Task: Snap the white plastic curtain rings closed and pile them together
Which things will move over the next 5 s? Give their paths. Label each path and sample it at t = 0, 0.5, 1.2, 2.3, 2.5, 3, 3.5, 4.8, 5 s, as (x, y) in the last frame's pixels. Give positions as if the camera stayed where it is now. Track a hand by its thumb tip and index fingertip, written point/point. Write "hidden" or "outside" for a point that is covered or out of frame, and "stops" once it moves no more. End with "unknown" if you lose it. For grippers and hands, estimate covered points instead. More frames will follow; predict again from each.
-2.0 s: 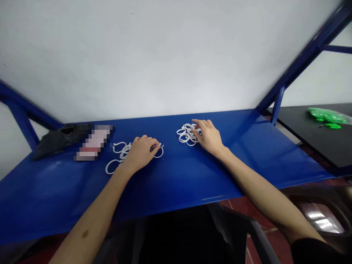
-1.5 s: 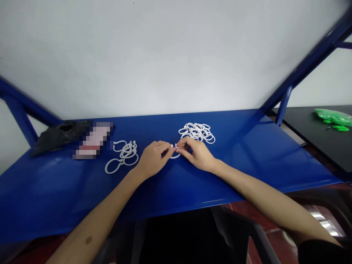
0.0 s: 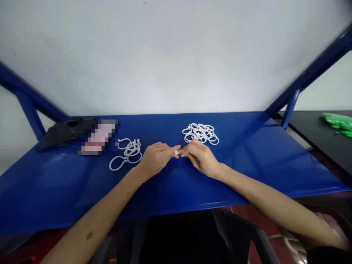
white plastic curtain ring: (178, 153) (195, 135) hidden hidden hidden hidden hidden hidden hidden
white plastic curtain ring: hidden hidden (147, 133) (177, 147) (180, 143) (180, 144) (180, 151) hidden hidden
white plastic curtain ring: hidden hidden (142, 144) (167, 145) (164, 146) (163, 144) (162, 142) (165, 147) (164, 150)
left hand: (175, 153)/(182, 150) (148, 146)/(140, 137) (145, 133)/(148, 130) (166, 141)/(165, 142) (161, 141)/(161, 142) (175, 150)/(175, 145) (176, 148)/(175, 154) (160, 145)/(164, 141) (159, 146)/(165, 142)
right hand: (186, 153)/(179, 155) (193, 134)/(191, 134) (184, 144)/(183, 143) (182, 149)/(176, 145) (184, 145)/(179, 142) (186, 143)/(179, 136) (182, 148)/(180, 148) (216, 128)/(216, 130) (214, 124)/(216, 127)

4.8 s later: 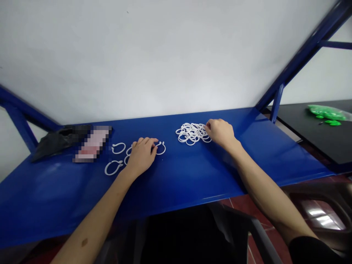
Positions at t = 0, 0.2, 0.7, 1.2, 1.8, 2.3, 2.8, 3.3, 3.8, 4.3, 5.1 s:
white plastic curtain ring: (159, 148) (159, 151) (165, 152) (173, 147) (172, 153) (170, 156) (170, 153) (170, 153) (201, 146) (200, 143) hidden
white plastic curtain ring: (130, 150) (130, 150) (130, 150) (130, 150) (130, 150) (130, 150) (130, 150) (130, 150) (145, 144) (162, 138) (177, 147)
left hand: (155, 147)/(158, 143) (154, 148)/(159, 144) (160, 148)/(160, 149) (169, 149)/(170, 148) (168, 152)/(168, 157) (165, 153)/(168, 157) (166, 153)/(168, 157) (168, 154)/(168, 155) (146, 153)/(138, 155) (167, 142)/(161, 145) (173, 144)/(173, 146)
right hand: (208, 126)/(208, 128) (206, 123)/(208, 125) (170, 156)/(174, 151) (175, 146)/(173, 148) (174, 155)/(172, 158) (172, 158)/(170, 161) (172, 154)/(171, 158) (172, 156)/(169, 159) (204, 151)/(202, 152) (198, 146)/(196, 145) (179, 148)/(180, 149)

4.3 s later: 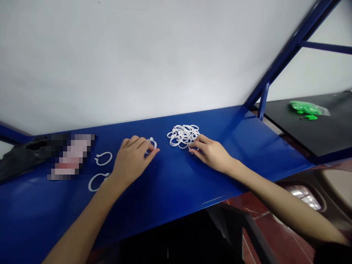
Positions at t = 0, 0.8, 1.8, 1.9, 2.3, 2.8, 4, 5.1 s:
white plastic curtain ring: (151, 144) (168, 154) (189, 147) (188, 148) (190, 151) (191, 147) hidden hidden
white plastic curtain ring: (119, 170) (119, 170) (119, 170) (119, 170) (136, 156) (166, 164) (178, 151) (181, 148)
white plastic curtain ring: (103, 158) (103, 158) (103, 158) (103, 158) (103, 158) (103, 158) hidden (158, 148)
left hand: (158, 149)/(151, 152) (164, 150)/(165, 151) (126, 163)/(129, 154) (125, 165)/(129, 156) (137, 151)/(132, 150) (167, 161)/(164, 160) (139, 144)/(136, 145) (157, 159)/(155, 166)
right hand: (190, 150)/(188, 148) (171, 154)/(171, 154) (192, 151)/(193, 151) (192, 153)/(193, 153) (187, 151)/(190, 148) (170, 164)/(170, 162) (174, 158)/(181, 158) (171, 157)/(170, 150)

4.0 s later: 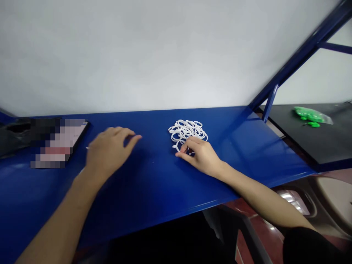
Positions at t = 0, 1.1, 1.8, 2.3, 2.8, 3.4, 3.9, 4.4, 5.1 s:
white plastic curtain ring: hidden (161, 142) (169, 154) (168, 161) (170, 156) (181, 147) stops
white plastic curtain ring: (91, 174) (91, 174) (91, 174) (91, 174) (91, 174) (91, 174) (135, 159) (166, 159) (167, 166)
left hand: (140, 136)/(135, 137) (159, 154)/(155, 162) (166, 152)/(167, 156) (166, 157)/(168, 163) (166, 158)/(170, 154) (107, 161)/(107, 146) (138, 152)/(137, 152) (162, 155)/(164, 157) (165, 162)/(166, 167)
right hand: (177, 155)/(183, 155) (175, 152)/(174, 146) (171, 160)/(170, 162) (171, 166)/(173, 170) (169, 164)/(172, 164) (179, 150)/(180, 149) (174, 156)/(173, 154) (171, 163)/(170, 160) (174, 164)/(171, 171)

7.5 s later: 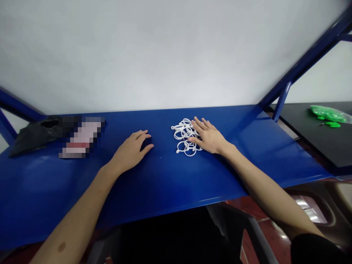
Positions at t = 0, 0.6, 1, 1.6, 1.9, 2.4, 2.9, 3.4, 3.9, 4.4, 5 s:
white plastic curtain ring: (183, 147) (183, 147) (183, 147) (176, 144) (177, 148) (170, 149) (170, 148) (171, 146) (185, 153) (190, 151) (174, 149)
left hand: (153, 144)/(152, 137) (152, 144)/(152, 137) (153, 145)/(152, 137) (170, 151)/(171, 140) (172, 156)/(175, 155) (170, 156)/(168, 156) (168, 154)/(168, 155) (171, 154)/(171, 155) (184, 162)/(184, 163) (192, 159)/(189, 159) (172, 158)/(175, 159)
right hand: (188, 140)/(191, 121) (194, 128)/(192, 120) (189, 147)/(185, 144) (180, 149)/(177, 144) (180, 146)/(178, 144) (201, 148)/(197, 146) (196, 153)/(194, 151) (189, 146)/(186, 147) (188, 146)/(186, 148) (193, 137)/(189, 139) (178, 157)/(179, 157)

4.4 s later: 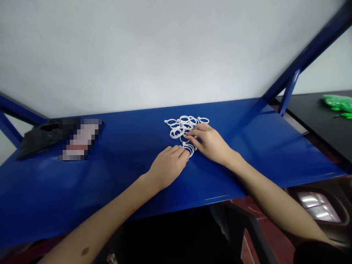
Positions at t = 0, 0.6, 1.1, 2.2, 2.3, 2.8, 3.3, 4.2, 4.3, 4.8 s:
white plastic curtain ring: (186, 150) (170, 148) (162, 146) (127, 129) stops
white plastic curtain ring: (189, 151) hidden hidden (130, 128) stops
white plastic curtain ring: hidden hidden (174, 144) (173, 144) (174, 146) (172, 147) (166, 144) (170, 148) stops
left hand: (189, 158)/(186, 158) (168, 158)/(172, 158) (170, 155)/(166, 160) (169, 149)/(171, 143) (168, 149)/(170, 145) (167, 152)/(171, 148) (167, 151)/(166, 151) (167, 153)/(169, 152) (167, 154)/(168, 154) (169, 156)/(165, 162)
right hand: (189, 136)/(186, 138) (175, 157)/(176, 156) (173, 154)/(175, 156) (177, 148)/(176, 148) (176, 151)/(174, 149) (180, 146)/(178, 144) (180, 149)/(182, 149) (172, 155)/(171, 154) (173, 153)/(173, 155) (174, 156)/(176, 159)

